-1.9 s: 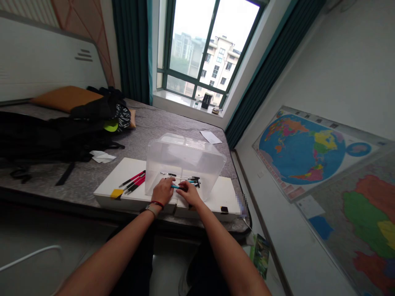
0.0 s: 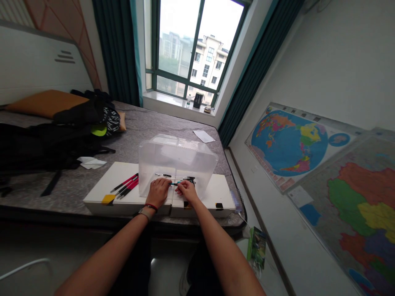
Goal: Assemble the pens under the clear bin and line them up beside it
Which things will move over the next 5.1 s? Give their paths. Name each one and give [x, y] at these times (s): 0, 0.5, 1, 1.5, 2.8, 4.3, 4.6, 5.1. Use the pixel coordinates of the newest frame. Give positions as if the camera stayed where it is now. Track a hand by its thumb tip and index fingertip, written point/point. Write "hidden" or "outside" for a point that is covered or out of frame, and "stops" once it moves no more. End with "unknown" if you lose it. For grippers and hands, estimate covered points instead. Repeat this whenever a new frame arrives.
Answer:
right hand: [178, 183]/[180, 186] [179, 181]/[179, 189] [179, 181]/[179, 188] [183, 184]/[185, 181] [182, 181]/[182, 184] [186, 173]/[185, 170] [191, 178]/[188, 177] [193, 182]/[191, 179]

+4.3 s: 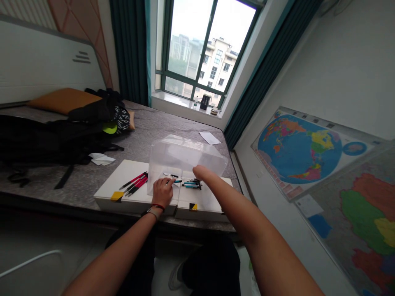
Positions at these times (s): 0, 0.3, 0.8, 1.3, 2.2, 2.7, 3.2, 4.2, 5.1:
right hand: [192, 174]/[192, 171] [197, 180]/[195, 179] [199, 183]/[196, 181] [197, 186]/[195, 183] [185, 188]/[184, 188] [186, 188]/[184, 187] [187, 185]/[185, 189] stops

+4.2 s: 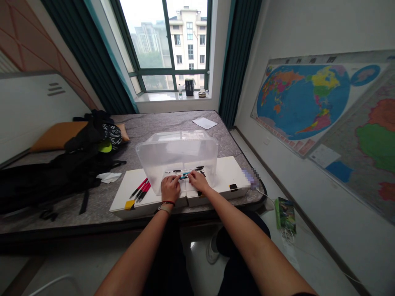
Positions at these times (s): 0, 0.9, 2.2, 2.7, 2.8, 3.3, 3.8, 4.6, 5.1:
blue pen with black grip: [183, 177] [184, 176] [184, 174] [184, 177] [185, 177] [187, 176] [165, 199] [137, 179] [138, 181]
left hand: [177, 182]/[181, 176] [177, 182]/[181, 176] [178, 180]/[178, 171] [180, 180]/[176, 173] [181, 181]/[179, 177] [184, 182]/[184, 177] [164, 210]/[159, 197] [134, 185]/[135, 178] [136, 186]/[138, 181]
right hand: [189, 175]/[189, 178] [189, 176]/[189, 179] [192, 171]/[192, 174] [196, 168]/[195, 172] [196, 168]/[194, 172] [199, 165]/[195, 171] [195, 168]/[193, 174] stops

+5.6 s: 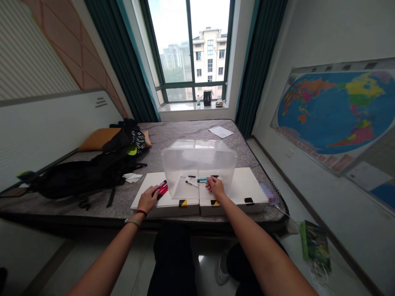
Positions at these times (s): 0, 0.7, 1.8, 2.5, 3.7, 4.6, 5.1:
left hand: [159, 190]/[160, 187] [185, 191]/[190, 186] [192, 192]/[194, 183] [196, 198]/[199, 187] [196, 197]/[199, 186] [195, 195]/[196, 187] [193, 194]/[196, 187]
right hand: [208, 177]/[207, 183] [208, 178]/[207, 184] [201, 185]/[203, 190] [201, 188]/[202, 190] [199, 195]/[199, 187] [201, 193]/[201, 188] [203, 193]/[203, 190]

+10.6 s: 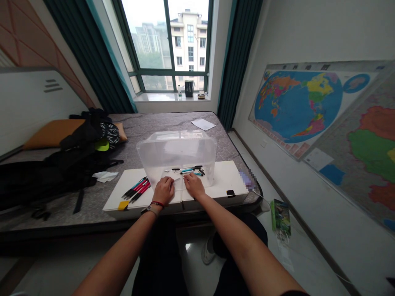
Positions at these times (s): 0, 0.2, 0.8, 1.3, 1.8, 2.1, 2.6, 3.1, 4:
left hand: [172, 185]/[175, 183] [172, 185]/[175, 183] [174, 184]/[176, 179] [177, 171]/[177, 171] [176, 169]/[176, 171] [177, 171]/[178, 172] [178, 171]/[179, 172] [190, 167]/[190, 168] [169, 174]/[166, 166]

